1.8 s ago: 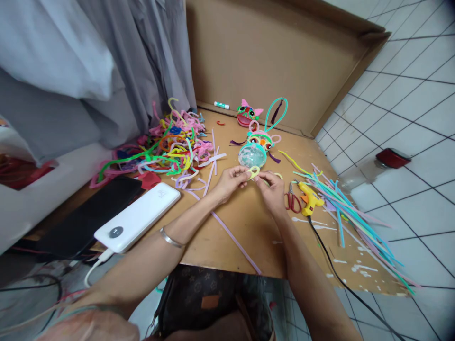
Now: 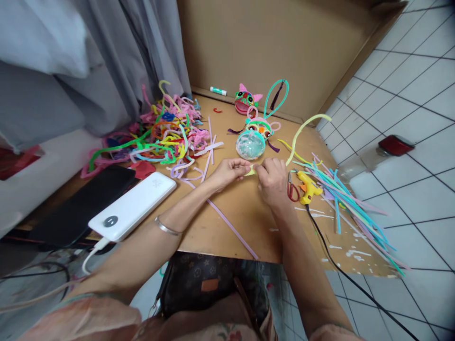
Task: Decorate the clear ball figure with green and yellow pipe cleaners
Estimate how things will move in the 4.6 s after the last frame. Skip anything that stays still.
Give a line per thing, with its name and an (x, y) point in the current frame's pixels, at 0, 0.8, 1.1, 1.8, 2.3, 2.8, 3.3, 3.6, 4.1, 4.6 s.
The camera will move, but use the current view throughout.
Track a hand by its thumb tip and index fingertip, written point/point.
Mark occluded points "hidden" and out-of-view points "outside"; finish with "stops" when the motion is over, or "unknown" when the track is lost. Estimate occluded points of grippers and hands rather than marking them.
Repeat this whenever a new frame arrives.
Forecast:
pale yellow pipe cleaner: (251, 171) (254, 170) (254, 168) (250, 163) (251, 164) (249, 167) (251, 164) stops

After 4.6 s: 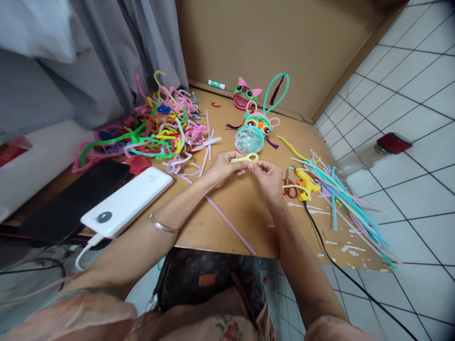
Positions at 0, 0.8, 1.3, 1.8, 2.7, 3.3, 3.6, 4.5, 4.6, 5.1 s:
left hand: (255, 165)/(246, 163) (257, 166)/(248, 166) (257, 167)/(249, 166) (253, 164)/(247, 164) (256, 167)/(250, 169) (253, 159)/(250, 155) (252, 158)/(250, 157) (254, 157)/(248, 164) (253, 155)/(248, 165) (249, 152)/(244, 159)
right hand: (248, 163)/(247, 168) (252, 165)/(248, 171) (250, 164)/(248, 172) (252, 164)/(249, 166) (254, 161)/(257, 165) (252, 161)/(252, 163) (252, 161)/(255, 168) (248, 163)/(251, 169) (250, 163)/(251, 169) (252, 163)/(248, 165)

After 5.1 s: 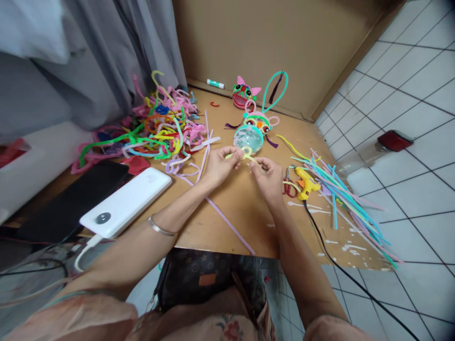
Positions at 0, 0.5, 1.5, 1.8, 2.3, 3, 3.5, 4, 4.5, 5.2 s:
pale yellow pipe cleaner: (246, 153) (243, 154) (249, 154) (250, 156) (250, 159) (248, 158) (247, 161) (248, 161) (249, 160) (250, 167)
left hand: (247, 151)/(243, 159) (245, 151)/(239, 160) (252, 156)/(247, 158) (253, 154)/(246, 163) (250, 157)/(247, 165) (250, 153)/(247, 160) (252, 154)/(251, 159) (253, 156)/(252, 159) (254, 156)/(251, 159) (246, 146)/(256, 163)
right hand: (251, 162)/(247, 165) (247, 166)/(246, 170) (249, 160)/(248, 160) (249, 158)/(249, 164) (246, 159)/(250, 167) (253, 161)/(249, 156) (252, 161)/(249, 157) (254, 160)/(250, 158) (255, 159)/(252, 156) (262, 156)/(260, 157)

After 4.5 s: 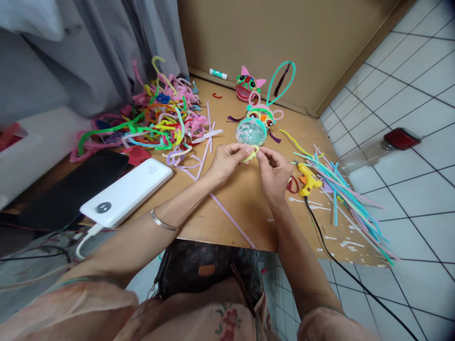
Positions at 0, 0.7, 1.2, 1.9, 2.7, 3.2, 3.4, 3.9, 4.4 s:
pale yellow pipe cleaner: (252, 153) (253, 161) (257, 154) (253, 159) (248, 161) (261, 151) (256, 150) (252, 148) (245, 145)
left hand: (258, 149)/(254, 153) (250, 139)/(259, 157) (258, 151)/(256, 156) (260, 153)/(258, 157) (256, 147)/(252, 162) (260, 152)/(254, 155) (262, 159)/(253, 155) (256, 150)/(249, 156) (245, 146)/(243, 152)
right hand: (259, 153)/(256, 150) (266, 150)/(264, 151) (267, 148)/(263, 149) (260, 153)/(254, 153) (254, 156)/(252, 154) (264, 150)/(267, 148) (265, 150)/(268, 148) (259, 154)/(259, 150) (256, 160)/(252, 160)

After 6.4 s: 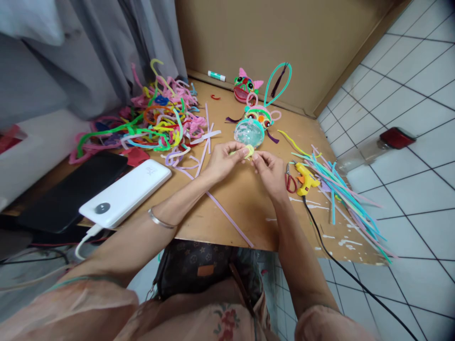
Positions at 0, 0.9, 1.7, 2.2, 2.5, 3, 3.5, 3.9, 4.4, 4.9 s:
pale yellow pipe cleaner: (249, 152) (244, 155) (244, 153) (250, 167) (254, 158) (252, 154) (248, 161) (248, 156) (253, 153) (244, 148)
left hand: (255, 149)/(248, 155) (245, 154)/(241, 160) (246, 151)/(244, 158) (251, 167)/(251, 169) (258, 157)/(254, 160) (255, 151)/(251, 157) (252, 153)/(247, 161) (252, 150)/(248, 156) (237, 135)/(244, 154) (247, 142)/(238, 148)
right hand: (253, 155)/(249, 160) (252, 163)/(249, 166) (254, 160)/(251, 162) (253, 160)/(250, 163) (255, 155)/(254, 156) (251, 154)/(253, 157) (247, 156)/(250, 160) (252, 154)/(251, 158) (263, 152)/(262, 157) (249, 157)/(249, 161)

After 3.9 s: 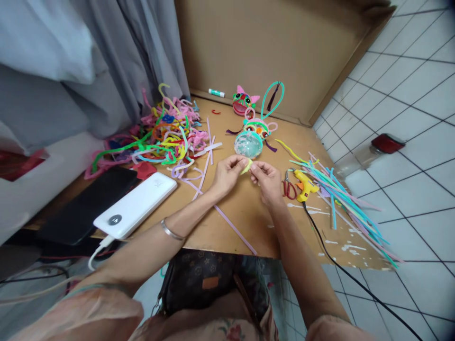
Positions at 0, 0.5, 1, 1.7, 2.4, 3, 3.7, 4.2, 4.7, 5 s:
pale yellow pipe cleaner: (247, 166) (253, 163) (244, 159) (244, 159) (250, 169) (248, 172) (254, 163) (241, 154) (234, 133) (256, 152)
left hand: (251, 160)/(247, 166) (237, 148)/(244, 164) (246, 154)/(239, 158) (233, 143)/(242, 160) (254, 166)/(248, 166) (251, 161)/(247, 167) (258, 171)/(253, 170) (247, 156)/(241, 161) (241, 137)/(234, 140) (257, 160)/(252, 156)
right hand: (252, 164)/(251, 167) (261, 162)/(261, 166) (249, 166)/(249, 170) (245, 170)/(248, 174) (251, 166)/(252, 168) (250, 167)/(250, 169) (255, 165)/(256, 166) (243, 171)/(245, 163) (236, 176)/(237, 168) (261, 161)/(260, 158)

